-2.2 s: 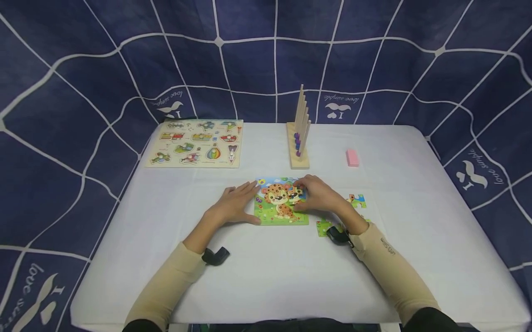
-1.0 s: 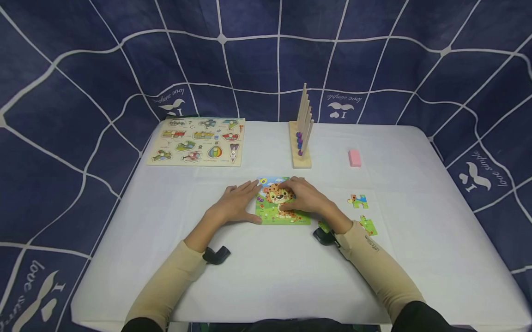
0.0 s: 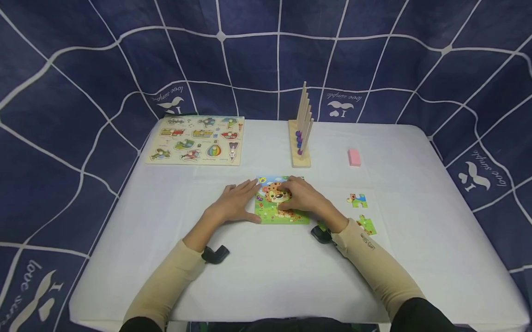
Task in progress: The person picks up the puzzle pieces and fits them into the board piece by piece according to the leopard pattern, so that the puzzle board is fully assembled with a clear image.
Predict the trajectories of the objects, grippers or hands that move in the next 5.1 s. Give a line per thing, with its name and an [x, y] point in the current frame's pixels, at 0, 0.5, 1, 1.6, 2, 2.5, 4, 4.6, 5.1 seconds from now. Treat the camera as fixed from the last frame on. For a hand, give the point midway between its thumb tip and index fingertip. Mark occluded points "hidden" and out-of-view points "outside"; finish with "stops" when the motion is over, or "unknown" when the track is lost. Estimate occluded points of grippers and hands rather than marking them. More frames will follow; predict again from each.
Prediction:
blue and green puzzle piece: [358, 200] [358, 200] [358, 200] [358, 200] hidden hidden [358, 201] [359, 201] [347, 196]
right hand: [275, 200] [275, 200] [276, 200] [287, 196] [309, 195] [341, 197] [356, 205] [354, 205] [343, 201]

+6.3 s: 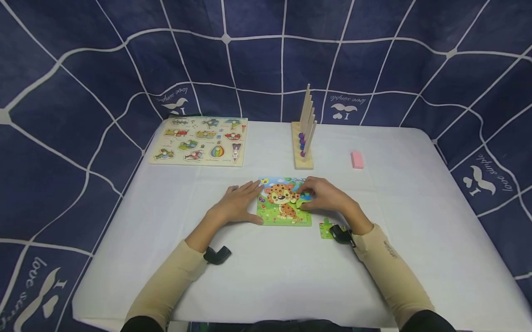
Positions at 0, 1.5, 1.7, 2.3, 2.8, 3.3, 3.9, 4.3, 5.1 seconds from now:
green grass corner puzzle piece: [326, 231] [326, 231] [326, 231] [326, 231] [326, 231] [326, 231] [327, 229] [327, 229] [313, 220]
right hand: [297, 203] [291, 203] [291, 203] [296, 199] [311, 204] [322, 226] [325, 232] [327, 234] [311, 224]

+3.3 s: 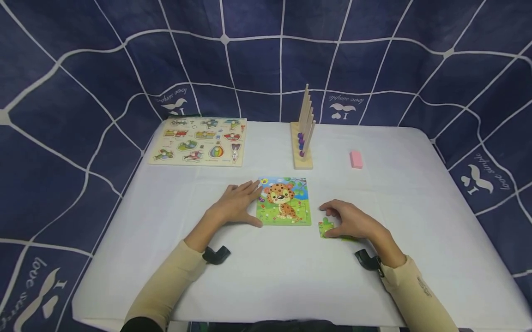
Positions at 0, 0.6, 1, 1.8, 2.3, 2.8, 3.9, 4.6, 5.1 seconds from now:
green grass corner puzzle piece: [327, 228] [326, 228] [326, 228] [312, 220] [288, 214] [270, 212] stops
right hand: [321, 226] [324, 232] [326, 233] [310, 223] [285, 217] [268, 215] [265, 212] [265, 213] [276, 212]

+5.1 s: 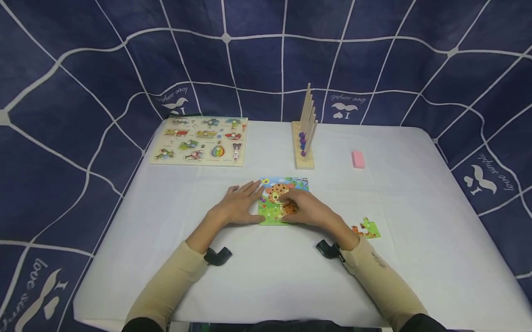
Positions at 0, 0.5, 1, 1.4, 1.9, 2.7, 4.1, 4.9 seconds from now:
leopard body puzzle piece: [356, 230] [356, 230] [356, 230] [353, 232] [352, 231] [342, 228] [290, 210] [288, 212]
right hand: [278, 212] [306, 213] [339, 228] [350, 236] [350, 238] [340, 235] [280, 216] [279, 217]

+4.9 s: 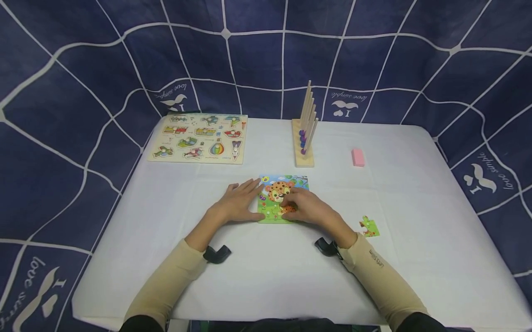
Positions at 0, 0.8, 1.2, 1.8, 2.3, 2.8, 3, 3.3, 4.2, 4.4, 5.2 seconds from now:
green puzzle piece with orange spots: [370, 226] [370, 226] [370, 226] [370, 226] [370, 226] [370, 226] [370, 226] [370, 226] [370, 225] [369, 224] [351, 209]
right hand: [279, 216] [280, 217] [280, 216] [279, 214] [281, 213] [312, 217] [331, 218] [357, 223] [370, 231] [369, 229] [350, 213]

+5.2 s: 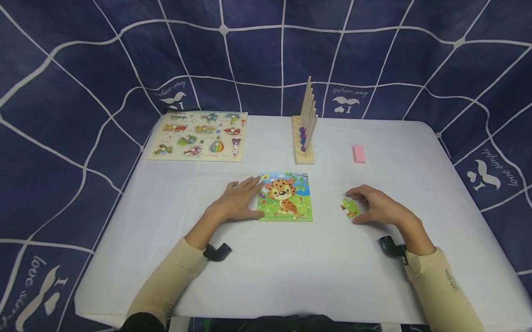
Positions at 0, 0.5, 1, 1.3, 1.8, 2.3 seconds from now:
green puzzle piece with orange spots: [351, 207] [350, 209] [345, 209] [330, 208] [306, 206] [302, 207]
right hand: [351, 210] [350, 213] [344, 212] [329, 211] [304, 209] [298, 210]

